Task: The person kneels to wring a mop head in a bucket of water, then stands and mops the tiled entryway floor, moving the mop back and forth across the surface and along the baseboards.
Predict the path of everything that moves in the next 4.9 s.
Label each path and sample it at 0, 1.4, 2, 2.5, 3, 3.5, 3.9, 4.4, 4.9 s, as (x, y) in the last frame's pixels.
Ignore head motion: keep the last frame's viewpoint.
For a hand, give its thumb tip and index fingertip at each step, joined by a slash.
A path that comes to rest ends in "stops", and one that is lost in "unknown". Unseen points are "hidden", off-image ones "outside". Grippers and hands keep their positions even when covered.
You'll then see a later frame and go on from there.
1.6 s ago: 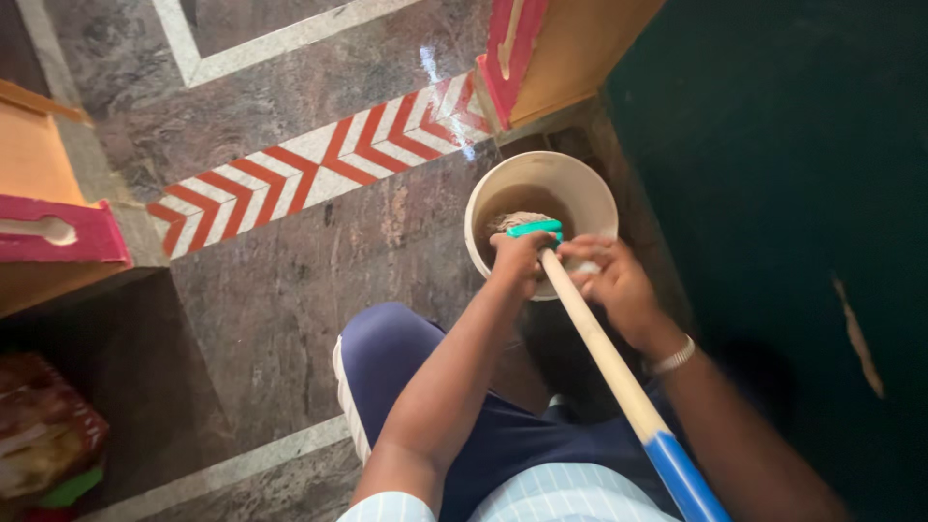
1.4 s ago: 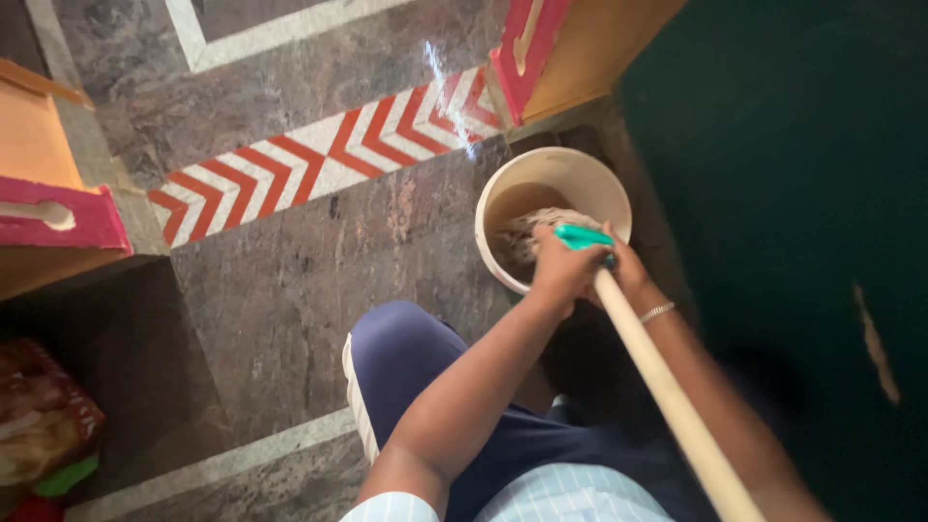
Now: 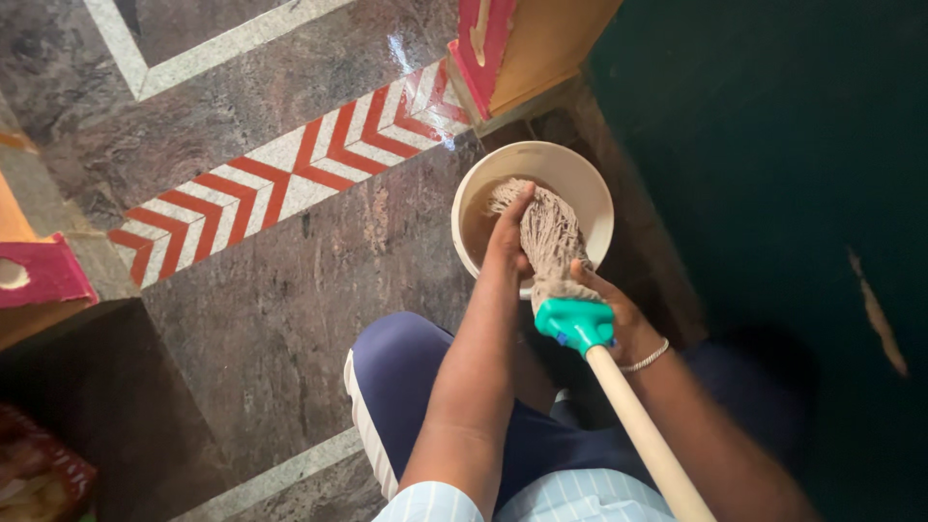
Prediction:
string mop with wooden and blue handle: (592, 345) (586, 297) (598, 306) (576, 308) (558, 297) (575, 313) (578, 324) (597, 343) (607, 324)
left hand: (530, 186)/(553, 193) (522, 241)/(564, 212) (502, 196)/(542, 186) (542, 177)/(554, 181) (540, 182)/(533, 184) (549, 194)/(540, 216) (534, 193)/(521, 199) (539, 188)/(546, 171) (508, 198)/(538, 216)
right hand: (579, 263)/(546, 297) (597, 235)/(520, 218) (626, 240)/(563, 254) (539, 251)/(532, 261) (513, 247)/(510, 225) (565, 208)/(530, 217) (546, 225)/(526, 229) (577, 235)/(537, 255) (589, 212)/(536, 224)

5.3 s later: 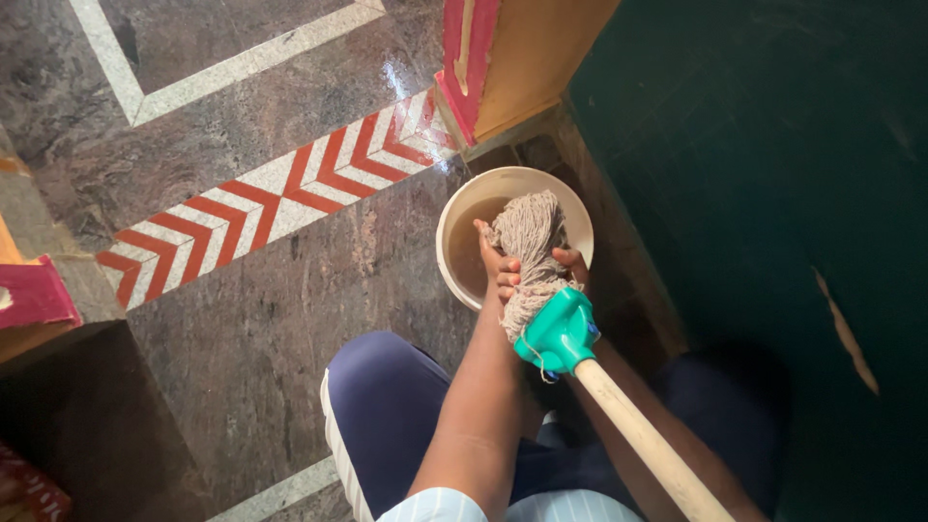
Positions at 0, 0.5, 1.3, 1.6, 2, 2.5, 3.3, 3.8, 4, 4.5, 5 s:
string mop with wooden and blue handle: (580, 362) (579, 372) (586, 390) (552, 362) (544, 349) (553, 372) (582, 356) (636, 373) (630, 388) (546, 356) (526, 343)
left hand: (489, 229)/(519, 222) (479, 237)/(511, 213) (543, 229)/(549, 221) (538, 217)/(528, 215) (542, 215)/(537, 199) (531, 191)/(523, 216) (502, 215)/(527, 208) (516, 199)/(558, 180) (567, 208)/(577, 215) (547, 203)/(539, 202) (541, 197)/(535, 195)
right hand: (560, 243)/(511, 257) (565, 260)/(516, 267) (542, 256)/(518, 290) (494, 268)/(498, 260) (501, 256)/(500, 237) (523, 283)/(534, 270) (547, 239)/(523, 259) (594, 259)/(535, 265) (593, 275)/(542, 305) (500, 272)/(501, 260) (503, 255)/(514, 236)

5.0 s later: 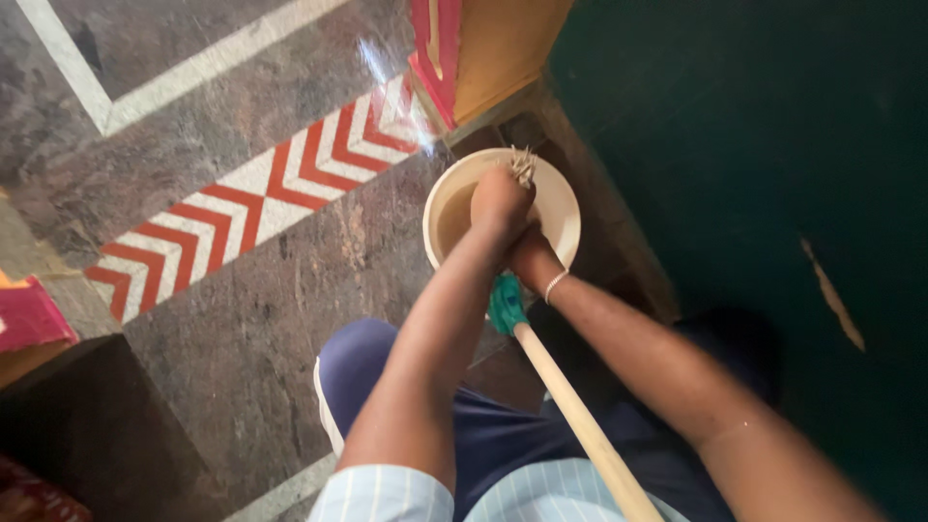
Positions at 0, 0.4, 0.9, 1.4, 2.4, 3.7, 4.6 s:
string mop with wooden and blue handle: (521, 329) (543, 346) (545, 345) (567, 319) (522, 306) (590, 321) (539, 307)
left hand: (524, 183)/(519, 181) (507, 188)/(493, 162) (511, 152)/(516, 180) (470, 193)/(558, 169) (540, 189)/(543, 176) (520, 200)/(580, 166) (546, 182)/(547, 171)
right hand: (491, 243)/(501, 223) (495, 268)/(535, 239) (509, 276)/(532, 242) (557, 235)/(524, 235) (492, 224)/(501, 218) (583, 257)/(539, 272) (505, 236)/(498, 240)

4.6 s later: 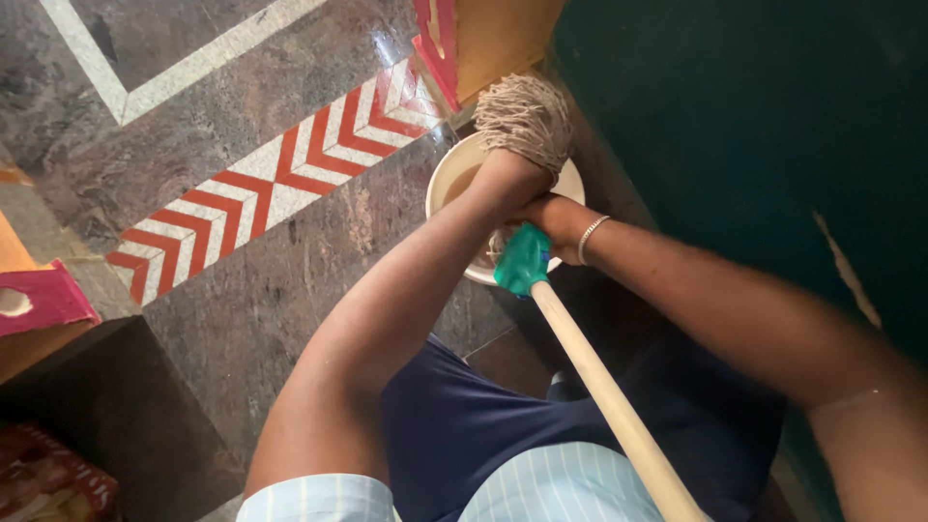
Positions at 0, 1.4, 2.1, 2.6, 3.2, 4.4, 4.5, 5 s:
string mop with wooden and blue handle: (539, 289) (579, 341) (578, 335) (568, 361) (566, 350) (877, 233) hidden hidden
left hand: (546, 161)/(547, 151) (512, 160)/(530, 170) (481, 187)/(530, 161) (539, 189)/(548, 178) (542, 167)/(523, 167) unknown
right hand: (503, 217)/(497, 221) (540, 243)/(510, 245) (547, 235)/(513, 237) (509, 274)/(506, 236) (516, 262)/(541, 232) outside/(487, 48) outside unknown

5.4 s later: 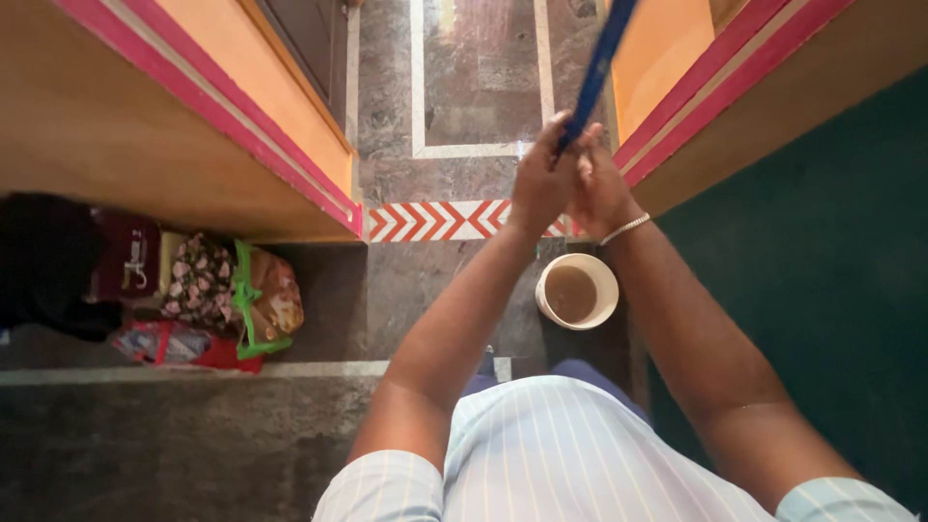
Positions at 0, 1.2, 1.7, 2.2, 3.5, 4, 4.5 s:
string mop with wooden and blue handle: (577, 123) outside outside outside outside outside outside
left hand: (579, 142)/(571, 118) outside outside outside outside outside outside
right hand: (598, 127)/(550, 137) outside outside outside outside outside outside

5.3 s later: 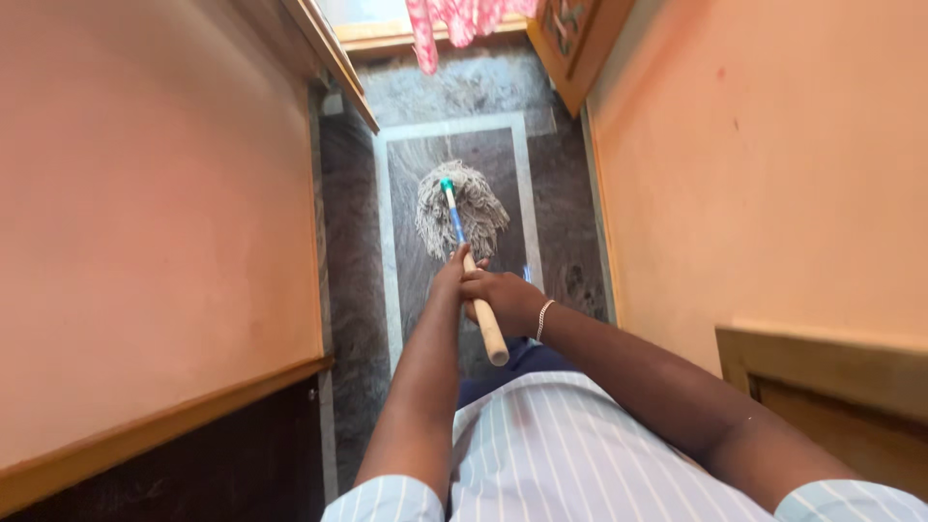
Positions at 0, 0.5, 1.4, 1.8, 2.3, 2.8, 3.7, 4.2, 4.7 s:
string mop with wooden and blue handle: (461, 239) (446, 154) outside outside (564, 31) (510, 41) outside outside outside
left hand: (472, 224)/(481, 232) (454, 143)/(463, 163) (457, 16)/(454, 0) (528, 27)/(524, 7) (583, 85)/(584, 72) (526, 85)/(525, 81) (562, 19)/(542, 29) (592, 5)/(587, 1) (619, 45)/(614, 33)
right hand: (468, 309)/(458, 300) (462, 236)/(458, 226) (457, 48)/(455, 38) (504, 30)/(505, 25) (585, 58)/(586, 57) (538, 73)/(542, 68) (554, 14)/(558, 2) outside (599, 21)/(601, 9)

